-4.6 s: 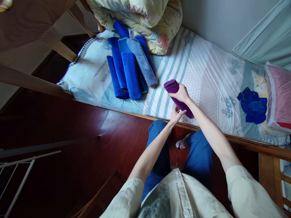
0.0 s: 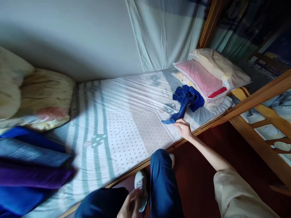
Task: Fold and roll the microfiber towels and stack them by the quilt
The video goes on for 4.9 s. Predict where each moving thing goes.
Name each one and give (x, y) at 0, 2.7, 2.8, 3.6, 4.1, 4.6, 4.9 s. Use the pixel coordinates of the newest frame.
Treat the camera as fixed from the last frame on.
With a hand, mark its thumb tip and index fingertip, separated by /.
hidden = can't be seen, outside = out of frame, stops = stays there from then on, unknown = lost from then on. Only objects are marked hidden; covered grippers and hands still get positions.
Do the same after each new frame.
blue microfiber towel: (181, 111) hidden hidden hidden (103, 196) (119, 135) (130, 138)
right hand: (174, 124)/(171, 126) outside (195, 192)/(192, 195) (214, 135)/(212, 136) (202, 112)/(200, 111) (187, 112)/(184, 112) (179, 128)/(177, 129)

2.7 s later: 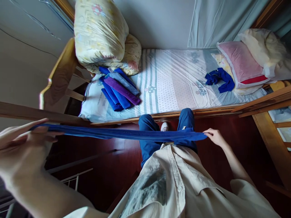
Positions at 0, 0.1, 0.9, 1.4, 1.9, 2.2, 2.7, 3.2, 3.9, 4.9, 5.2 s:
blue microfiber towel: (130, 134) (137, 131) (163, 104) (175, 97) (176, 81) (173, 91) (174, 92) (173, 94) (177, 89) stops
right hand: (203, 133)/(201, 134) (211, 122)/(208, 124) (236, 97)/(234, 97) (232, 84)/(230, 83) (217, 86)/(215, 85) (204, 101)/(202, 101) (203, 104)/(201, 105) (204, 107)/(201, 107) (172, 101)/(170, 97) (197, 98)/(197, 95) (196, 98)/(196, 95)

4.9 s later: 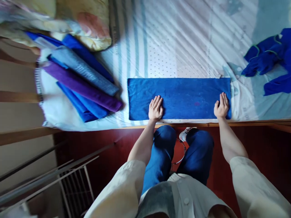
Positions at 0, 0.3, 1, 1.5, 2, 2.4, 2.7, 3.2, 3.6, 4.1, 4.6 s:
left hand: (161, 106)/(162, 98) (161, 106)/(162, 98) (163, 103)/(164, 95) (136, 83)/(131, 76) (141, 88)/(134, 80) (142, 88)/(134, 79) (142, 88)/(134, 78) (142, 88)/(134, 79) (142, 106)/(137, 96) (141, 112)/(136, 103) (154, 128)/(154, 121)
right hand: (217, 100)/(218, 93) (216, 101)/(217, 93) (216, 101)/(217, 92) (216, 101)/(217, 93) (217, 101)/(217, 93) (180, 94)/(180, 86) (193, 89)/(196, 81) (214, 88)/(218, 79) (220, 102)/(223, 92) (220, 108)/(224, 99) (193, 128)/(193, 127)

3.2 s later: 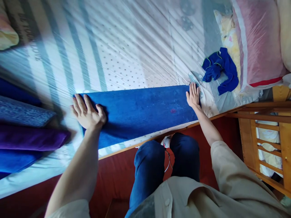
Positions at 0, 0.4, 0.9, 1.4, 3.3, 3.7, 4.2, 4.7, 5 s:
blue microfiber towel: (143, 112) (143, 112) (143, 112) (143, 112) (143, 112) (143, 112) (143, 112) (153, 111) (153, 111)
left hand: (103, 106)/(86, 95) (107, 128)/(96, 116) (107, 134)/(96, 125) (131, 149)/(128, 141) (158, 120)/(161, 112) (155, 101)/(155, 93) (156, 89)/(154, 83) (157, 85)/(154, 81) (156, 83)/(153, 81)
right hand: (186, 94)/(188, 85) (193, 105)/(194, 96) (194, 110)/(195, 102) (176, 136)/(175, 134) (152, 131)/(150, 132) (155, 129)/(157, 128) (155, 130)/(157, 130) stops

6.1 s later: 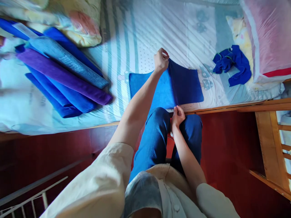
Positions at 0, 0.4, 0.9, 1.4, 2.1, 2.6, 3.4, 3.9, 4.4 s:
blue microfiber towel: (171, 85) (183, 60) (188, 27) (183, 54) (160, 81) (151, 42) (161, 83) (161, 85) (162, 90)
right hand: (175, 107)/(176, 106) (216, 73)/(215, 72) outside outside (216, 52)/(227, 50) (192, 29)/(200, 39) (178, 97)/(184, 99) (177, 105)/(183, 103) (177, 108)/(185, 107)

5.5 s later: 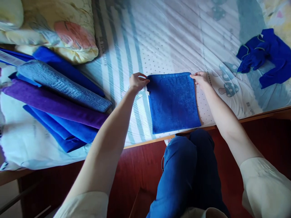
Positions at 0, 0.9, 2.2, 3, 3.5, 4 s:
left hand: (149, 81)/(145, 77) (152, 73)/(149, 73) (153, 127)/(151, 125) (172, 111)/(170, 101) (166, 115)/(161, 105) (157, 84)/(149, 76)
right hand: (187, 74)/(194, 75) (187, 70)/(187, 66) (196, 119)/(198, 117) (176, 112)/(173, 101) (181, 119)/(179, 105) (180, 83)/(182, 73)

